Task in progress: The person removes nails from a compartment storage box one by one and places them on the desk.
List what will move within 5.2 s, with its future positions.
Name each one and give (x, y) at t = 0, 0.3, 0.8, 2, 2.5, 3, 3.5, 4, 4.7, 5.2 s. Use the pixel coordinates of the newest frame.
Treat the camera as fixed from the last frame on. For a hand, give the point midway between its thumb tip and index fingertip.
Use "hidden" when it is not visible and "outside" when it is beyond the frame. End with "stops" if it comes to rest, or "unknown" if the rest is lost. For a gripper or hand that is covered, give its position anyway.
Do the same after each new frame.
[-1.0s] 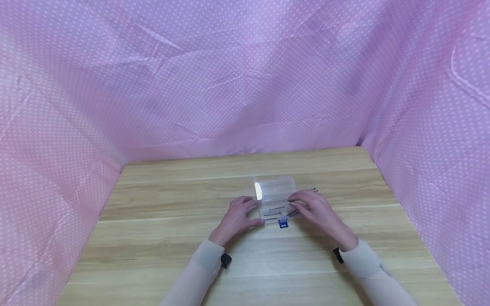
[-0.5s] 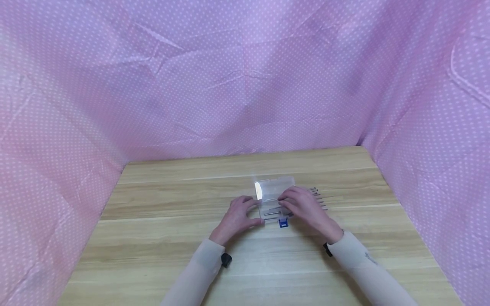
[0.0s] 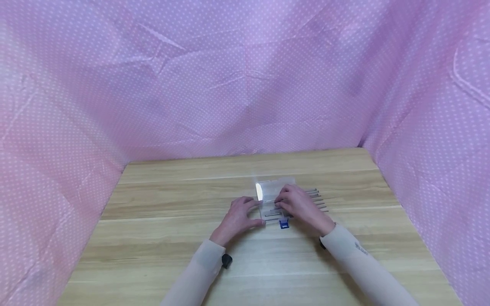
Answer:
metal nail: (276, 210) hidden hidden hidden (274, 207) (276, 201) (281, 199) (289, 198) (302, 202) (310, 204)
right hand: (275, 206) (274, 209) (272, 212) (270, 211) (270, 210) (272, 203) (276, 202) (285, 203) (298, 206) (307, 208)

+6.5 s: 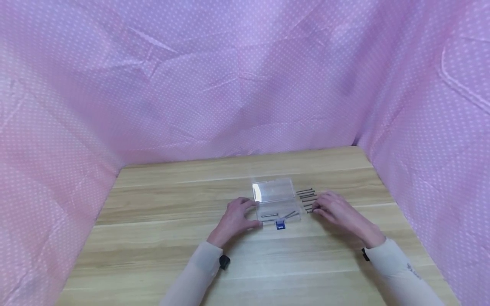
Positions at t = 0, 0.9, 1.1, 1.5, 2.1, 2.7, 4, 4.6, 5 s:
right hand: (314, 212) (313, 215) (313, 215) (312, 216) (312, 216) (313, 215) (294, 206) (279, 212) (271, 215)

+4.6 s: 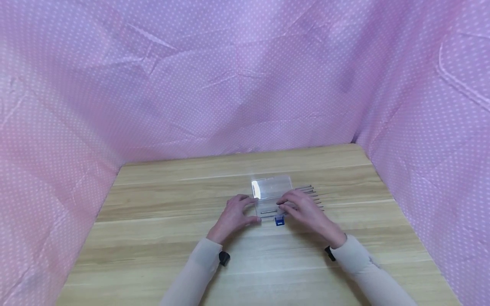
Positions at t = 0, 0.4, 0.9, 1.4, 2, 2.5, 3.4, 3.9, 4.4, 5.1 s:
right hand: (278, 208) (270, 212) (263, 216) (260, 219) (259, 220) (259, 220) (260, 221) (261, 221) (260, 220) (262, 217)

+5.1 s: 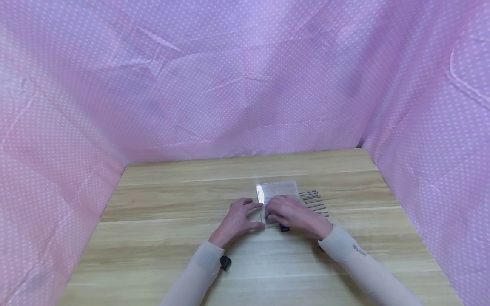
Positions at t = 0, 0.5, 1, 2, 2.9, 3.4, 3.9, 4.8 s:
metal nail: (271, 213) (274, 210) (283, 208) (302, 205) (315, 211) (320, 215) (323, 217) (322, 221)
right hand: (266, 220) (270, 214) (280, 212) (300, 208) (312, 214) (317, 219) (320, 222) (318, 224)

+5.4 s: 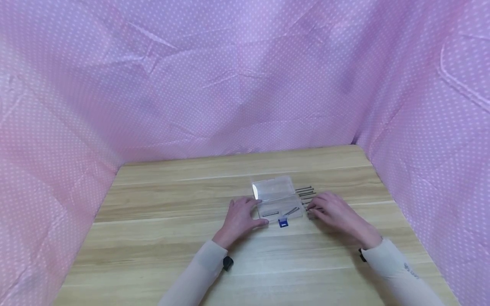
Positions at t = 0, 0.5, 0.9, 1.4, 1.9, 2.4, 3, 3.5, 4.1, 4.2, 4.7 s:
metal nail: (292, 210) (292, 210) (292, 210) (292, 210) hidden hidden hidden hidden hidden hidden (281, 208)
right hand: (310, 213) (294, 208) (287, 211) (285, 213) (282, 214) (280, 215) stops

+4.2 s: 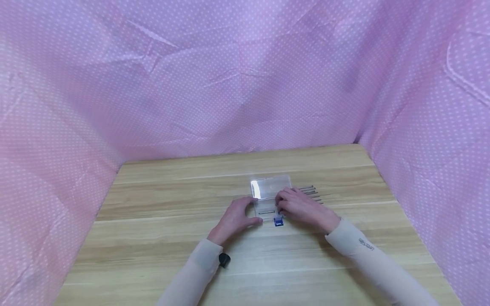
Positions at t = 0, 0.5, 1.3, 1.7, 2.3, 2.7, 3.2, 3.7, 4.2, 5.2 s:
metal nail: hidden (284, 209) (285, 204) (289, 201) (299, 196) (304, 186) (305, 181) (305, 179) (303, 181) (303, 184)
right hand: (278, 214) (279, 213) (282, 208) (285, 206) (296, 199) (301, 189) (302, 184) (302, 182) (300, 183) (299, 186)

